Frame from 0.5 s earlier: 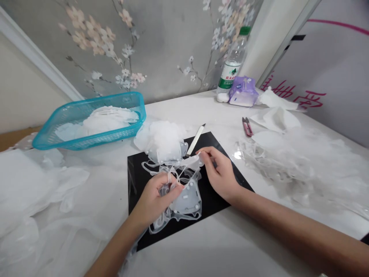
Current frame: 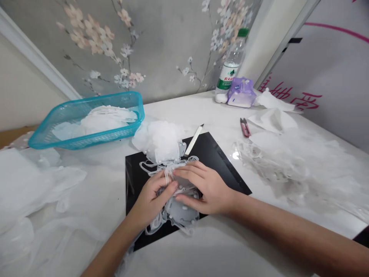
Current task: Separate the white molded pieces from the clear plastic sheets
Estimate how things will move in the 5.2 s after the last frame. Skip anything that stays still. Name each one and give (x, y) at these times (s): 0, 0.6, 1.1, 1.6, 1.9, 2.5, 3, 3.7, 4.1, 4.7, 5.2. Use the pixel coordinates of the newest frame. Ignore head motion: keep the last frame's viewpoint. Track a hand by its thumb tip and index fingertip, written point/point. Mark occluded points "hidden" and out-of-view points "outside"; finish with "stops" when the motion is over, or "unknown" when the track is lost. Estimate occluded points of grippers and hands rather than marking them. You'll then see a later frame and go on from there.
white molded piece: (181, 175) (192, 169) (203, 155) (192, 167) (192, 178) (196, 173) (198, 165) (203, 157) (205, 157) (224, 142) (202, 139)
left hand: (177, 181)/(175, 194) (175, 183)/(170, 192) (169, 188)/(165, 197) (167, 187)/(168, 196) (173, 181)/(165, 161) (176, 180)/(171, 191) (177, 182)/(160, 194) (167, 195)/(157, 197) (167, 196)/(156, 197) (166, 198)/(155, 200) (167, 195)/(156, 198)
right hand: (180, 198)/(173, 177) (192, 168)/(190, 171) (213, 142)/(210, 149) (193, 162)/(194, 158) (182, 181)/(183, 181) (190, 164)/(193, 168) (201, 151)/(201, 157) (212, 144)/(214, 151) (215, 145)/(217, 151) (233, 134)/(235, 138) (207, 147)/(208, 135)

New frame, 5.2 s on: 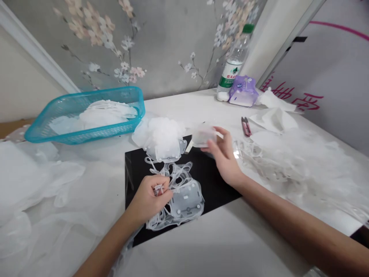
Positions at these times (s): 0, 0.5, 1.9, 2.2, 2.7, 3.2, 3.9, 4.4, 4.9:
white molded piece: (204, 136) (171, 139) hidden hidden hidden hidden hidden hidden hidden
white molded piece: (187, 199) (186, 189) (177, 169) (176, 169) (174, 170) (174, 174) (178, 176) (176, 173) (175, 168)
tangled clear plastic trim: (162, 213) (158, 203) (158, 202) (161, 204) (162, 204) (157, 205) stops
left hand: (167, 191)/(155, 195) (167, 171)/(159, 168) (171, 175)/(171, 172) (178, 181)/(178, 179) (176, 180)/(175, 182) (168, 183)/(174, 172) (163, 178)/(168, 176) (163, 181)/(171, 172) (168, 174)/(173, 169)
right hand: (208, 144)/(209, 132) (188, 173)/(188, 172) (184, 182)/(180, 173) (185, 184)/(179, 179) (184, 182)/(177, 180) (190, 163)/(187, 159) (198, 176)/(191, 181) (198, 177)/(194, 188) (190, 168)/(195, 166)

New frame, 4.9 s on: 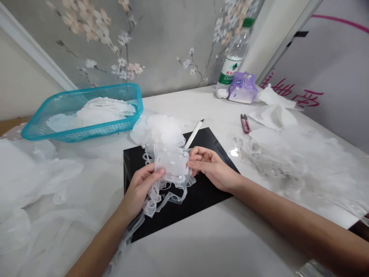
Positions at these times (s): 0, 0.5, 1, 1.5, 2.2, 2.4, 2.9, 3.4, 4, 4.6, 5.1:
white molded piece: (172, 165) (169, 166) (174, 163) (181, 174) (184, 168) (178, 165) (181, 162) (173, 166) (174, 166) (173, 167) (183, 161)
tangled clear plastic trim: (154, 199) (152, 197) (153, 198) (156, 203) (158, 209) (155, 203) (157, 203) (158, 203) (160, 204) stops
left hand: (166, 171)/(171, 166) (155, 161)/(157, 166) (162, 173)/(159, 178) (169, 172)/(168, 175) (180, 185)/(179, 184) (173, 175)/(177, 168) (170, 176)/(173, 177) (171, 175)/(176, 175) (177, 180)/(181, 170) (176, 180)/(178, 178) (172, 182)/(166, 190)
right hand: (188, 165)/(193, 162) (186, 170)/(190, 164) (188, 159)/(193, 158) (191, 161)/(187, 164) (192, 150)/(194, 155) (190, 152)/(192, 156) (192, 150)/(195, 153) (180, 184)/(180, 177) (183, 178)/(179, 178) (186, 175)/(183, 176) (199, 157)/(197, 158)

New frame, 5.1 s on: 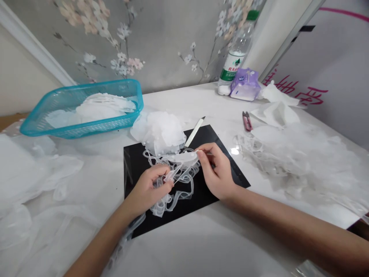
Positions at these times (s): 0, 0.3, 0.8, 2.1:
white molded piece: (183, 158) (181, 163) (185, 156) (249, 125)
tangled clear plastic trim: (162, 202) (162, 202) (163, 200) (166, 192)
left hand: (172, 179)/(166, 187) (176, 177)/(174, 179) (173, 176)/(167, 183) (157, 192)/(146, 193)
right hand: (200, 154)/(198, 155) (190, 167)/(190, 168) (200, 150)/(201, 153) (257, 119)/(257, 124)

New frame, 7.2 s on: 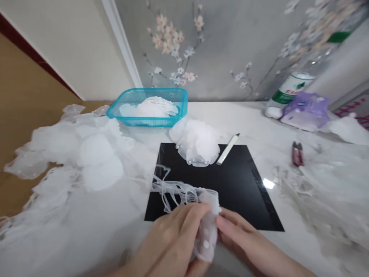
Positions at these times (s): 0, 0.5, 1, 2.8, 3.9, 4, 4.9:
clear plastic sheet strip with molded pieces: (203, 215) (212, 191) (212, 188) (205, 186) (206, 188) (208, 189) (203, 184)
left hand: (198, 239)/(212, 211) (206, 211)/(211, 185) (196, 179)/(197, 170) unknown
right hand: (214, 211)/(195, 217) (218, 193)/(217, 194) (225, 183)/(222, 182) (224, 187)/(219, 181) (225, 189)/(219, 174) (225, 195)/(217, 175) (220, 193)/(221, 194)

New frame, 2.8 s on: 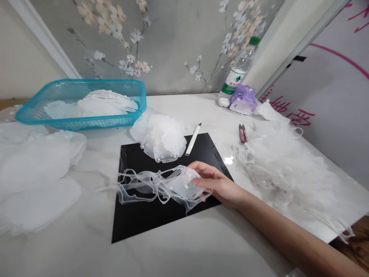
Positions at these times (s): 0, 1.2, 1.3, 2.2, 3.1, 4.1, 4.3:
white craft knife: (193, 139) (193, 139) (193, 139) (193, 139) (193, 139) (248, 147) (246, 149)
clear plastic sheet strip with molded pieces: (176, 186) (177, 187) (180, 188) (174, 184) (172, 178) (177, 178) (177, 178)
right hand: (193, 181)/(188, 177) (194, 182)/(187, 169) (195, 188)/(186, 171) (191, 188)/(192, 188) (206, 155)/(198, 145) (229, 147)/(228, 146) (238, 146)/(235, 152)

